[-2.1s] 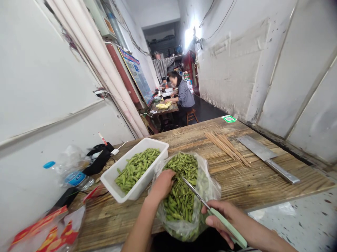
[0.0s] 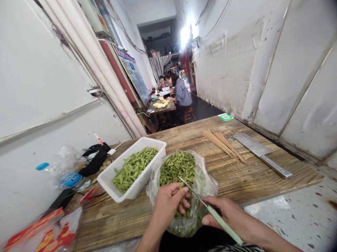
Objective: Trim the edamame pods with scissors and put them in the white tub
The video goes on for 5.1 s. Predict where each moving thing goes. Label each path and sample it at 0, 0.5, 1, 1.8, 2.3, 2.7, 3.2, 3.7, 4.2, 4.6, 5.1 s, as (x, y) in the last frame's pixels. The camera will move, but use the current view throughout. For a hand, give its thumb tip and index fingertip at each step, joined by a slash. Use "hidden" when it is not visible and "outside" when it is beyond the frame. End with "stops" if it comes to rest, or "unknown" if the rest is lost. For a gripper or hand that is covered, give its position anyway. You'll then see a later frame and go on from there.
green-handled scissors: (207, 206) (207, 209) (208, 207) (207, 202) (208, 207) (208, 213) (208, 214) (208, 211) (207, 209) stops
green edamame pod: hidden hidden hidden hidden (177, 196) (178, 192) (180, 193) (173, 185) (173, 186) hidden hidden
left hand: (190, 187)/(189, 196) (186, 190)/(180, 199) (184, 186)/(181, 189) (177, 196)/(175, 204) (181, 196)/(181, 195) (184, 192)/(180, 192) (188, 193)/(182, 197) (177, 184)/(171, 189) (177, 185)/(172, 191) (150, 180)/(150, 173) (173, 181)/(177, 180)
right hand: (201, 223)/(203, 217) (201, 223)/(206, 221) (203, 220)/(203, 217) (201, 213)/(203, 211) (202, 221)/(204, 216) (205, 234)/(207, 222) (202, 229)/(206, 224) (204, 228)/(204, 222) (199, 222)/(204, 221) (202, 217)/(203, 214) (201, 219)/(203, 214)

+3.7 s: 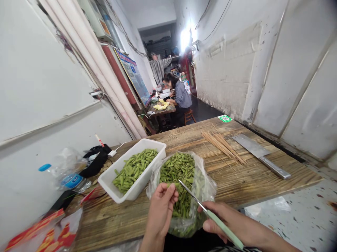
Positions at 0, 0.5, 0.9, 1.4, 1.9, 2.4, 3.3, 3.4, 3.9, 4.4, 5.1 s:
green edamame pod: hidden hidden hidden (175, 185) (182, 193) (179, 185) (132, 175) hidden hidden hidden hidden
left hand: (176, 185)/(171, 190) (177, 185)/(172, 192) (150, 181)/(150, 174) (173, 181)/(176, 181) (184, 188)/(185, 199) (180, 185)/(179, 184) (142, 175)/(137, 170) (147, 177)/(143, 171) (174, 192)/(177, 186) (180, 187)/(182, 182) (180, 185)/(179, 185)
right hand: (202, 227)/(203, 222) (197, 221)/(202, 221) (200, 217)/(202, 214) (200, 219)/(202, 215) (201, 224)/(202, 217) (203, 219)/(203, 219) (201, 216)/(203, 214) (201, 216)/(202, 215) (199, 220)/(201, 215) (201, 219)/(204, 217) (200, 216)/(202, 215)

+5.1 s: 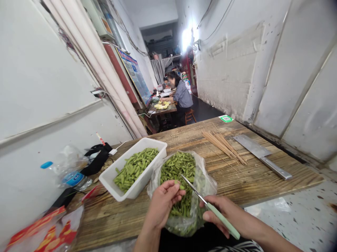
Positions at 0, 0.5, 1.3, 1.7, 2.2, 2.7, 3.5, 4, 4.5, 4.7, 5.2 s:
green edamame pod: hidden hidden hidden hidden hidden (183, 197) (182, 188) (180, 185) (175, 184) (130, 178) hidden
left hand: (181, 184)/(180, 185) (181, 183)/(177, 186) (179, 184)/(177, 187) (144, 175)/(142, 169) (173, 187)/(176, 186) (184, 186)/(187, 191) (179, 184)/(178, 185) (177, 186)/(176, 186) (168, 184)/(167, 184) (140, 176)/(135, 171) (176, 189)/(178, 190)
right hand: (201, 215)/(203, 214) (202, 220)/(203, 218) (198, 217)/(203, 219) (200, 215)/(202, 214) (200, 217)/(203, 217) (201, 222)/(201, 214) (201, 216)/(202, 212) (202, 213)/(201, 213) (199, 211)/(203, 213) (200, 211)/(203, 211) (201, 213)/(203, 213)

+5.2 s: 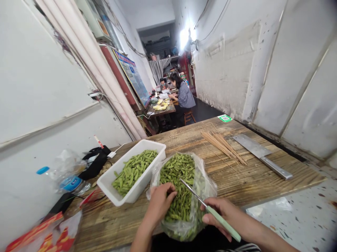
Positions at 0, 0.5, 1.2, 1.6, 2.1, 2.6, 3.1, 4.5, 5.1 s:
green edamame pod: hidden (180, 190) (171, 184) (177, 187) (181, 190) hidden hidden hidden hidden
left hand: (175, 192)/(177, 193) (182, 190)/(181, 187) (175, 184)/(171, 183) (178, 185)/(175, 187) (185, 188)/(182, 193) (139, 176)/(136, 172) (172, 188)/(178, 181) (164, 183)/(166, 186) (177, 187)/(177, 186)

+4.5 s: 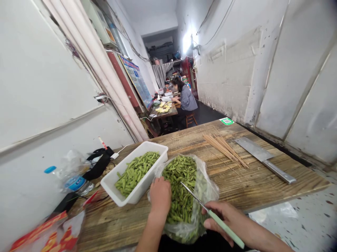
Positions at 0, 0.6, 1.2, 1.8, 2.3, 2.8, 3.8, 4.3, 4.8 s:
green edamame pod: hidden (175, 188) (173, 190) (184, 201) (184, 206) (151, 183) hidden hidden hidden
left hand: (166, 185)/(168, 188) (180, 189)/(179, 188) (181, 188)/(178, 188) (185, 193)/(186, 205) (186, 195)/(189, 204) (154, 184)/(155, 189) (184, 188)/(183, 184) (188, 196)/(185, 198) (186, 196)/(182, 197)
right hand: (202, 223)/(205, 220) (203, 225)/(206, 223) (199, 220)/(204, 224) (202, 229)/(208, 226) (200, 228)/(206, 230) (202, 222)/(206, 222) (204, 218)/(205, 218) (202, 220)/(203, 220) (200, 222)/(202, 220)

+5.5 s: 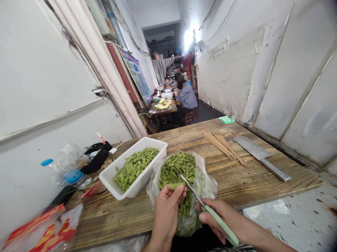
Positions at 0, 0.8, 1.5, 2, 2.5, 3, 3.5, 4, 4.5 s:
green edamame pod: hidden hidden (181, 193) (182, 196) (177, 183) (180, 190) (159, 181) hidden hidden
left hand: (182, 185)/(179, 187) (161, 190)/(164, 191) (184, 186)/(184, 188) (186, 189)/(185, 195) (179, 184)/(178, 184) (184, 187)/(180, 188) (161, 179)/(157, 179) (166, 181)/(168, 183) (175, 182)/(177, 189)

